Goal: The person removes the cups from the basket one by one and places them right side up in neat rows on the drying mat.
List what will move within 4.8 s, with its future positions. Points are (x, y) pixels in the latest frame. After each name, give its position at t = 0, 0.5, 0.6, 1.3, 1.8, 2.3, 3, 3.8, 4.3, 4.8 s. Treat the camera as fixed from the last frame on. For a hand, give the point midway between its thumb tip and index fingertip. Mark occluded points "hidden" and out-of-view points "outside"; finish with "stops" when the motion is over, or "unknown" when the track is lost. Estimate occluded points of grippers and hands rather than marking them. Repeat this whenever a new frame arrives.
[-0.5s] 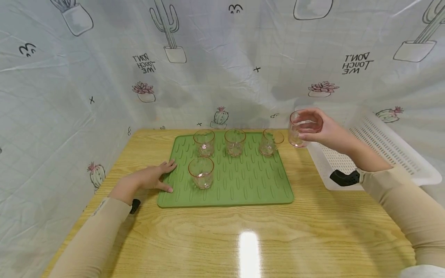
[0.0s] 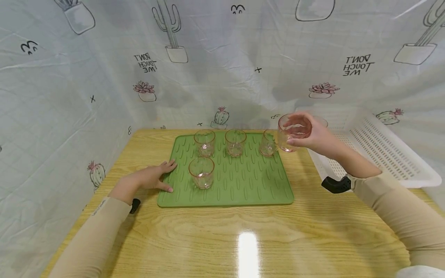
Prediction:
clear pink-rimmed cup: (291, 132) (276, 146) (274, 149) (263, 161) (253, 163) (243, 167) (239, 174) stops
right hand: (286, 131) (271, 145) (268, 149) (254, 163) (244, 164) (234, 168) (231, 173) stops

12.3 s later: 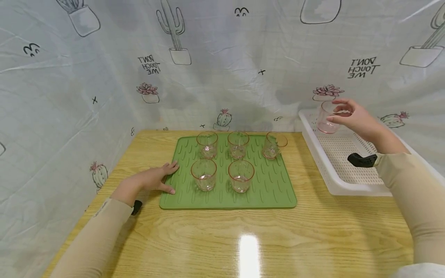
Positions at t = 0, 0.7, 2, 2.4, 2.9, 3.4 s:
clear pink-rimmed cup: (330, 117) (330, 123) (302, 141) (293, 147) (285, 158) (279, 171)
right hand: (329, 108) (327, 116) (298, 137) (289, 142) (281, 153) (274, 168)

